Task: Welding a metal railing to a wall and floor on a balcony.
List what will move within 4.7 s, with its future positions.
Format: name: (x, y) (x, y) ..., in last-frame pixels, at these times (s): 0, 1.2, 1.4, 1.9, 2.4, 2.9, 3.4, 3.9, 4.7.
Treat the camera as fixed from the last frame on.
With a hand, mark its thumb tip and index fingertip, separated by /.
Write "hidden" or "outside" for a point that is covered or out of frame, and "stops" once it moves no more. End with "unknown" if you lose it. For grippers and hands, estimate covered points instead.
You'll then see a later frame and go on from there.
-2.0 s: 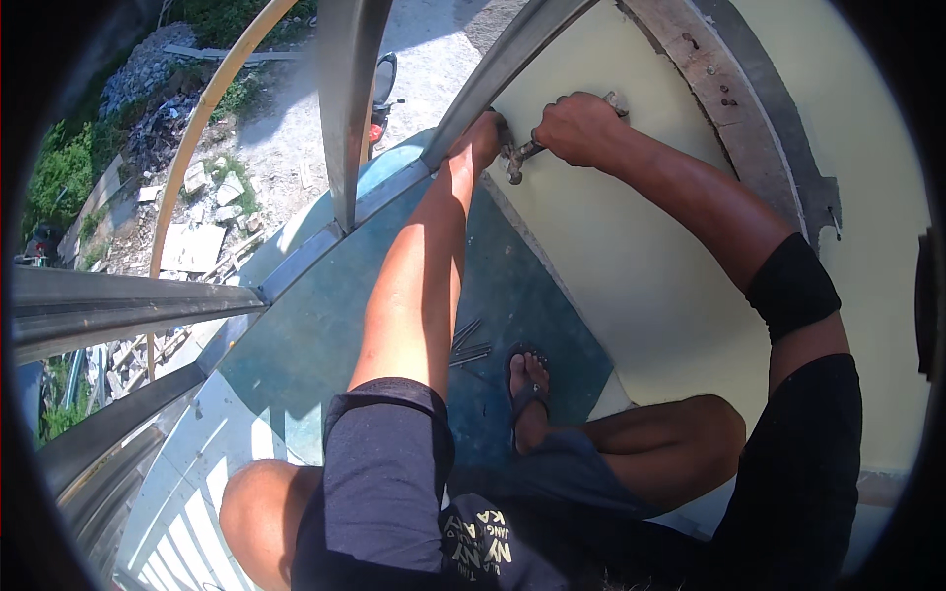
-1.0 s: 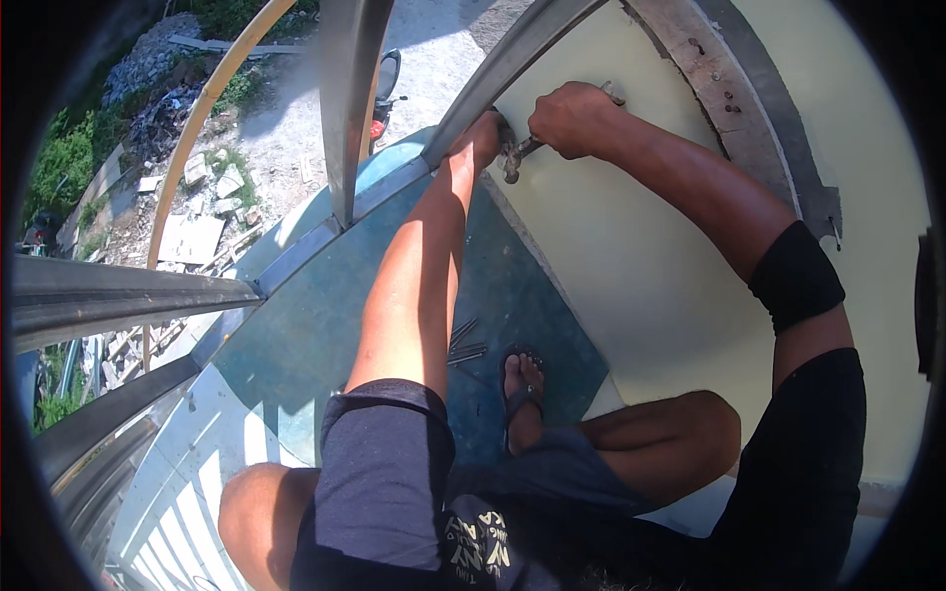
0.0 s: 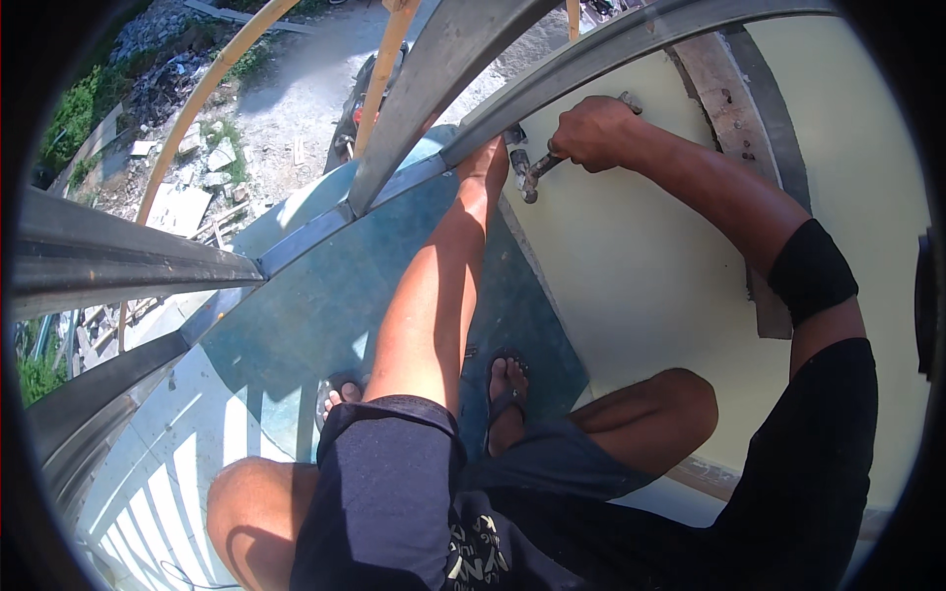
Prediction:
ball-peen hammer: (548, 161) (546, 148) (554, 157) (548, 150) (550, 158) (533, 235) (524, 277) (527, 268) (528, 199)
left hand: (493, 142)/(497, 117) (492, 138)/(493, 118) (493, 139)/(494, 118) (494, 133)/(494, 114) (495, 141)/(498, 118) (519, 140)/(490, 120) (526, 139)/(497, 124) (513, 137)/(488, 133) (512, 104)/(490, 115)
right hand: (584, 153)/(582, 152) (584, 137)/(583, 137) (591, 141)/(591, 142) (584, 142)/(584, 140) (582, 145)/(584, 144) (571, 257)/(566, 249) (549, 306)/(547, 287) (553, 298)/(552, 275) (551, 231)/(557, 214)

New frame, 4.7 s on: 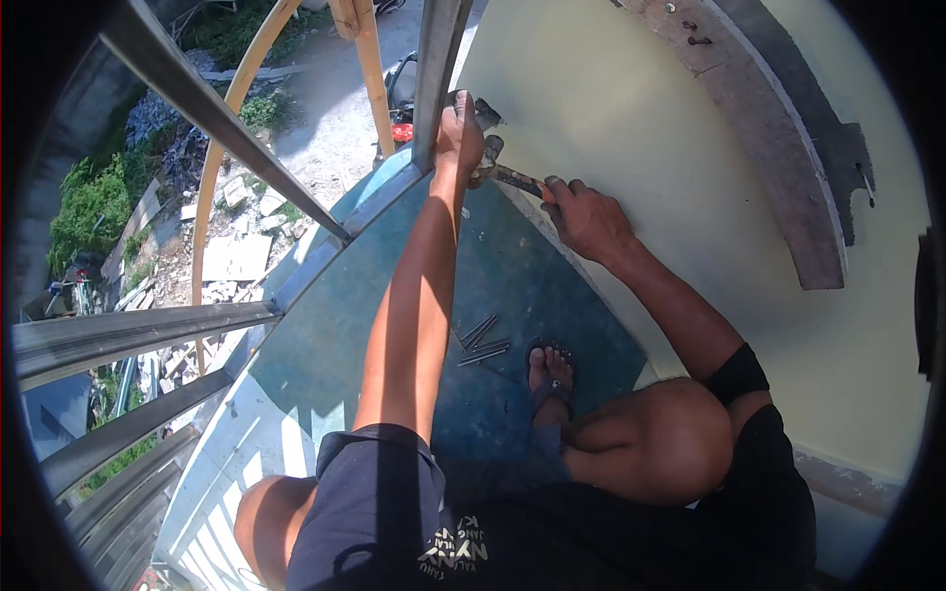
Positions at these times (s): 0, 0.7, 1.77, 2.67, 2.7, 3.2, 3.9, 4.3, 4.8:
ball-peen hammer: (517, 180) (481, 169) (545, 227) (563, 264) (562, 268) (561, 279) (545, 263) (542, 255) (509, 213)
left hand: (466, 91)/(460, 107) (418, 176)/(409, 160) (490, 121)/(488, 116) (448, 311)/(435, 311) (445, 317)/(430, 318) (455, 330)/(433, 334) (485, 126)/(463, 132) (467, 118)/(455, 129) (474, 122)/(465, 127)
right hand: (550, 207)/(554, 188) (494, 192)/(507, 187) (548, 257)/(561, 255) (565, 294)/(571, 289) (564, 297)/(570, 291) (563, 307)/(569, 303) (548, 293)/(553, 290) (546, 286)/(551, 285) (526, 239)/(536, 229)

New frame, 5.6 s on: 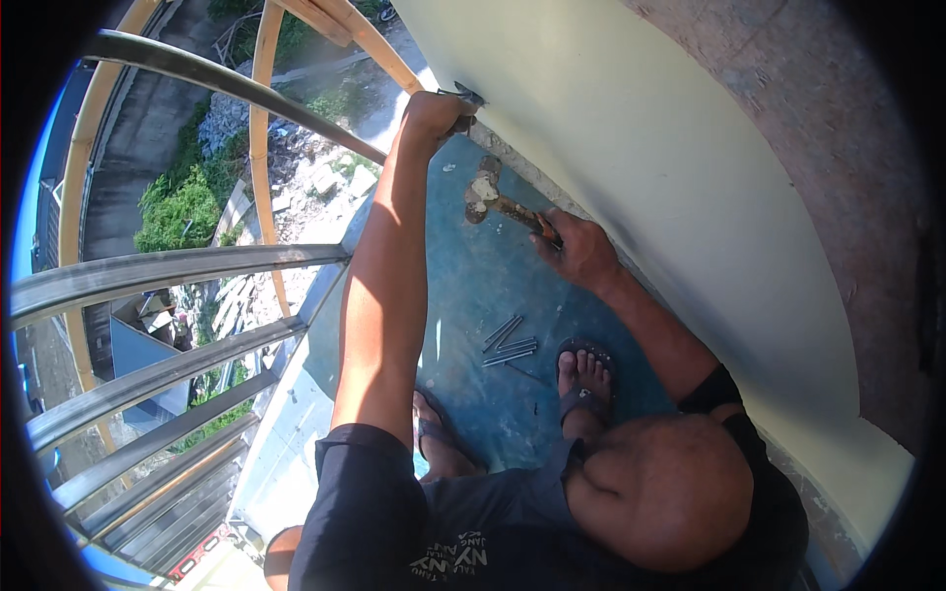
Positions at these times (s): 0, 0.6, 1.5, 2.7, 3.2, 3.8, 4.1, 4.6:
ball-peen hammer: (513, 208) (505, 193) (499, 188) (488, 193) (483, 200) (490, 188) stops
right hand: (534, 237)/(547, 222) (522, 215)/(537, 203) (517, 208)/(531, 198) (503, 214)/(516, 204) (499, 216)/(514, 202) (508, 210)/(521, 202) stops

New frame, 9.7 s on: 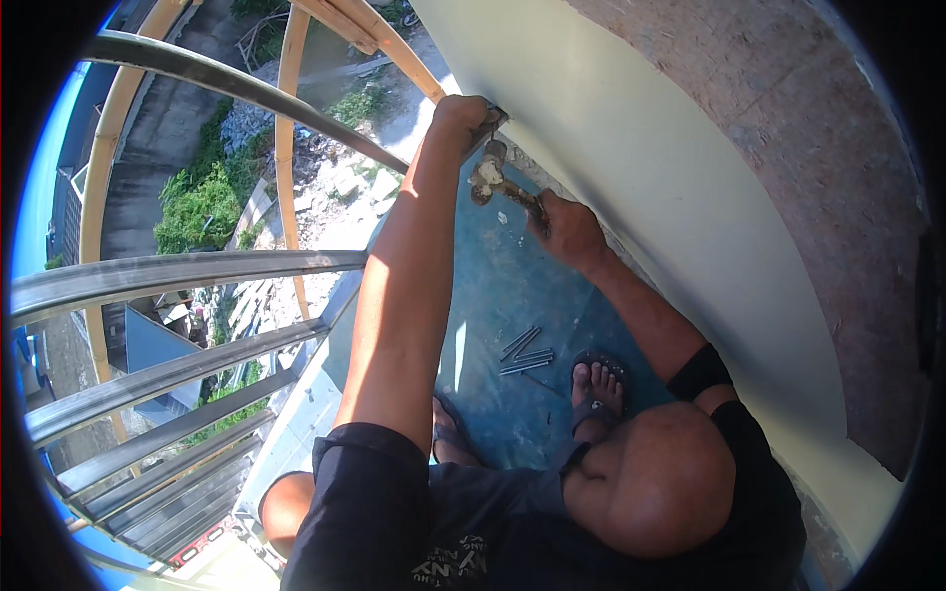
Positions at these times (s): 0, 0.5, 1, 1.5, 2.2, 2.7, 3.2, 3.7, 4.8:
ball-peen hammer: (516, 192) (537, 235) (607, 290) (606, 287) (605, 287) (616, 286) (618, 306) stops
left hand: (487, 111)/(491, 115) (493, 110)/(494, 117) (492, 149)/(479, 131) (478, 142)/(479, 142) (477, 275)/(481, 266) (410, 345)/(400, 322) (493, 107)/(482, 99) (491, 121)/(473, 99) (509, 366)/(501, 353)
right hand: (529, 220)/(543, 211) (544, 262)/(559, 257) (612, 311)/(627, 309) (610, 308)/(626, 308) (608, 315)/(623, 306) (614, 312)/(629, 300) (633, 381)/(644, 372) (649, 393)/(662, 385) (664, 453)/(685, 439)

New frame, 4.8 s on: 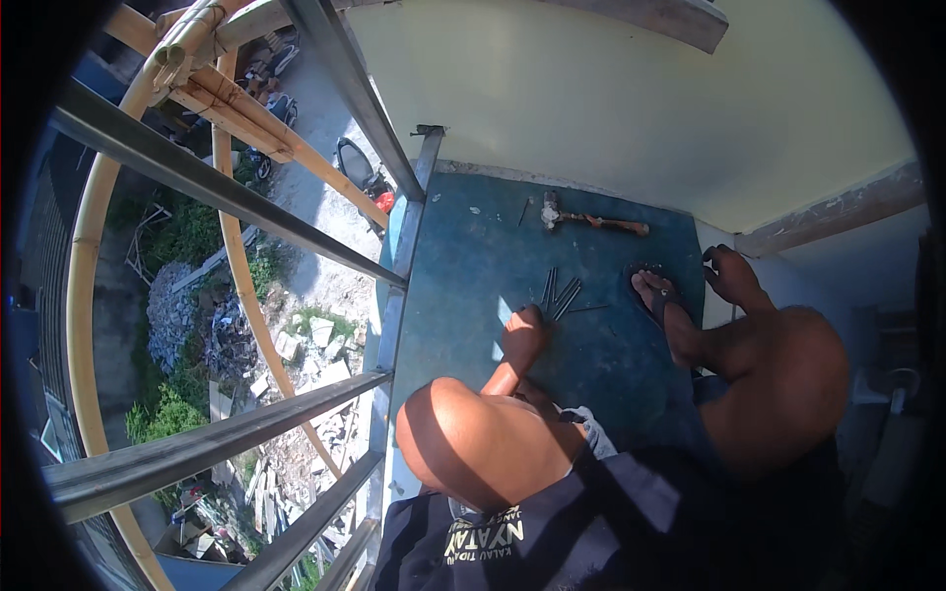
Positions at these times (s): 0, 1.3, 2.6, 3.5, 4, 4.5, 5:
black welding electrode holder with cable: hidden (762, 385) (672, 259) (611, 216) (619, 224) (620, 305) (607, 299)
left hand: (552, 321)/(538, 320) (613, 243)/(612, 231) (679, 255)/(670, 265) (614, 213)/(608, 220) (622, 210)/(621, 230) (615, 249)/(606, 267) (600, 234)/(607, 256)
right hand: (705, 276)/(707, 256) (768, 397)/(770, 394) (807, 384)/(821, 389) (775, 369)/(786, 370) (820, 439)/(818, 451) (666, 372)/(674, 355) (829, 417)/(832, 418)

